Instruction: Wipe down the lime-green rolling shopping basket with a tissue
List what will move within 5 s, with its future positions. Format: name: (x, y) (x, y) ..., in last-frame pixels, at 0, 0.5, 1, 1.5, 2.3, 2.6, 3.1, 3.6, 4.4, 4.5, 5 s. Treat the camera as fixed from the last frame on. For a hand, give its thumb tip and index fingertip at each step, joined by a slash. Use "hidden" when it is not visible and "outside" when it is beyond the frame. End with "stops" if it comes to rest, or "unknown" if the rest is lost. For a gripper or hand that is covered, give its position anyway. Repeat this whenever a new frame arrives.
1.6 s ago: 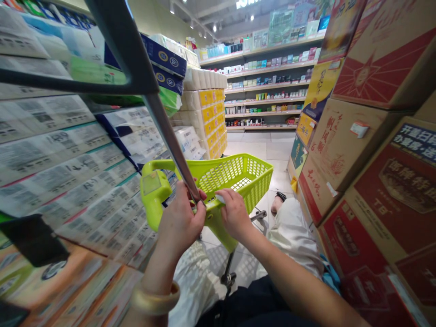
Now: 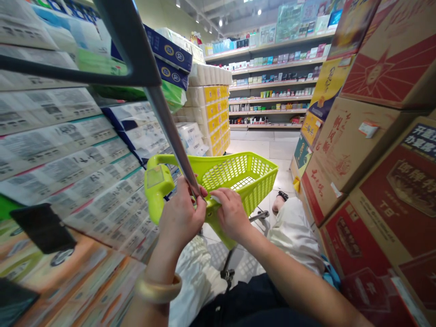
white tissue: (215, 198) (218, 195) (221, 193) (220, 193) (224, 190) (226, 190) (232, 190) (229, 191) (219, 194) (217, 194) (191, 198)
left hand: (201, 197)/(197, 180) (201, 195)/(197, 179) (200, 192)/(196, 178) (200, 192)/(196, 177) (195, 190)/(190, 175) (191, 190)/(187, 173) (193, 197)/(172, 173) (222, 207)/(223, 193) (220, 205)/(224, 186) (214, 206)/(218, 187) (192, 197)/(159, 175)
right hand: (223, 208)/(211, 194) (224, 205)/(213, 192) (227, 203)/(216, 190) (226, 203)/(216, 190) (228, 199)/(220, 187) (230, 198)/(222, 187) (236, 197)/(229, 187) (231, 197)/(225, 188) (224, 200)/(220, 187) (218, 200)/(213, 186) (192, 203)/(195, 175)

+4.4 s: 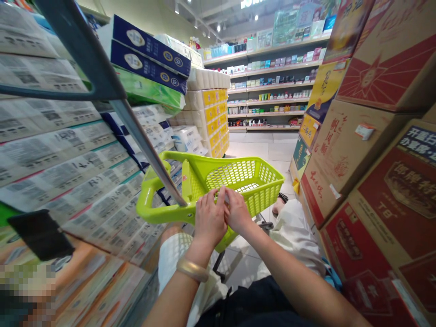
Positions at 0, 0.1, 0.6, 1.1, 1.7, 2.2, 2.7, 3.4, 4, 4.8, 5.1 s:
lime-green rolling shopping basket: (221, 185) (222, 185) (220, 188) (219, 190) (220, 189) (220, 189) (220, 184) (221, 173) (211, 169) (213, 183) (218, 187)
white tissue: (219, 197) (217, 197) (190, 202) (194, 200) (197, 203) (204, 192) hidden hidden hidden hidden hidden
left hand: (220, 209)/(224, 189) (214, 210)/(218, 191) (192, 201)/(159, 180) (190, 205)/(170, 184) (191, 201)/(175, 188) (188, 202)/(175, 189) (183, 202)/(169, 189) (171, 196)/(169, 192) (178, 191)/(174, 187) (165, 201)/(150, 188) (169, 203)/(155, 190)
right hand: (224, 203)/(219, 190) (218, 204)/(213, 190) (192, 207)/(195, 179) (193, 212)/(192, 212) (195, 208)/(191, 196) (207, 190)/(204, 182) (194, 214)/(184, 197) (176, 207)/(174, 192) (182, 198)/(178, 187) (171, 210)/(168, 201) (175, 212)/(172, 204)

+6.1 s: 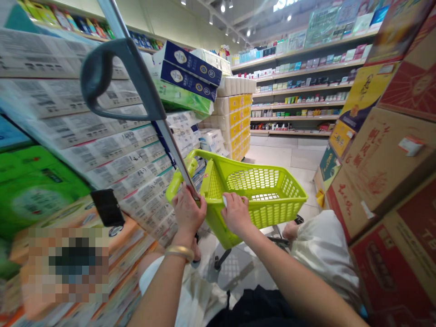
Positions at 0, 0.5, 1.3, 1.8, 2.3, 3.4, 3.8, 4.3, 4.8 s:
lime-green rolling shopping basket: (242, 189) (242, 189) (244, 191) (241, 191) (240, 191) (236, 192) (235, 192) (234, 193) (229, 193)
white tissue: (225, 201) (225, 202) (220, 203) (230, 202) hidden hidden hidden (239, 205) (244, 205)
left hand: (201, 196)/(185, 182) (203, 197)/(186, 183) (202, 199)/(187, 185) (197, 200)/(176, 182) (221, 215)/(226, 198) (222, 214)/(223, 204) (221, 215)/(222, 205) (220, 216)/(220, 205) (214, 214)/(215, 203)
right hand: (224, 207)/(221, 195) (225, 209)/(221, 198) (222, 212)/(218, 199) (229, 212)/(228, 199) (227, 212)/(224, 200) (230, 212)/(226, 202) (232, 212)/(228, 204) (239, 212)/(236, 203) (244, 211)/(241, 202)

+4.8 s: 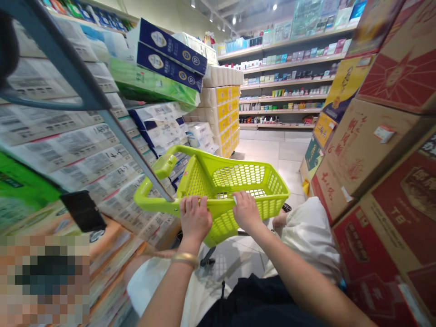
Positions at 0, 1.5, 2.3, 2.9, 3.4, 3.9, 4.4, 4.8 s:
lime-green rolling shopping basket: (220, 187) (219, 188) (215, 189) (213, 187) (212, 189) stops
white tissue: (235, 199) (218, 199) (237, 198) (236, 197) (236, 200) (235, 202) (224, 202) (236, 201)
left hand: (205, 209)/(206, 199) (203, 212)/(205, 200) (196, 208)/(198, 198) (216, 214)/(218, 200) (216, 217)/(217, 202) stops
right hand: (236, 205)/(232, 196) (221, 208)/(217, 198) (239, 206)/(235, 197) (237, 205)/(234, 199) (237, 208)/(233, 199) (237, 209)/(232, 201) (227, 208)/(223, 201) (238, 208)/(234, 200)

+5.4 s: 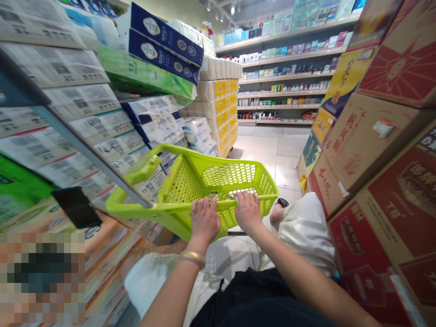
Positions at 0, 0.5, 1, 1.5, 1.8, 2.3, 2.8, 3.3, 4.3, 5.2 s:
white tissue: (236, 197) (233, 197) (225, 201) (224, 199) (242, 197) (233, 198) (232, 196) (252, 195) (247, 193) (247, 194)
left hand: (215, 214)/(216, 201) (215, 215)/(217, 201) (217, 212)/(218, 200) (218, 212)/(219, 200) (218, 214)/(219, 200) (219, 213)/(220, 199) (220, 211)/(221, 198) (219, 212)/(221, 197) (214, 208)/(216, 192) (210, 208)/(212, 194)
right hand: (238, 204)/(233, 196) (236, 205)/(230, 197) (228, 205)/(222, 198) (228, 204)/(223, 199) (244, 203)/(238, 195) (237, 205)/(230, 197) (237, 202)/(231, 195) (254, 201)/(248, 192) (252, 199)/(247, 190) (250, 200)/(244, 192)

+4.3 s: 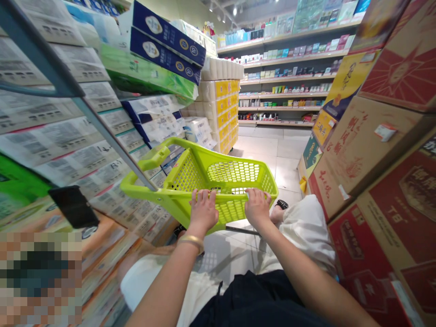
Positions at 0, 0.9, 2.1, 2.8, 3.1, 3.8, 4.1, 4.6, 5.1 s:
lime-green rolling shopping basket: (211, 182) (210, 182) (225, 179) (227, 178) (228, 178) (226, 178) (225, 178) stops
white tissue: (247, 194) (247, 196) (246, 216) (240, 218) (249, 213) (248, 212) (243, 215) (234, 217) hidden
left hand: (214, 209)/(216, 194) (209, 209)/(212, 195) (235, 221)/(240, 205) (222, 215)/(229, 203) (218, 214)/(225, 201) (235, 231)/(238, 223) (229, 230)/(233, 224) (228, 228)/(232, 221) (219, 226)/(224, 220)
right hand: (252, 201)/(247, 192) (250, 202)/(245, 194) (250, 224)/(242, 211) (246, 224)/(236, 217) (255, 219)/(244, 210) (253, 218)/(245, 209) (250, 220)/(240, 213) (241, 220)/(232, 214) (235, 219)/(229, 212)

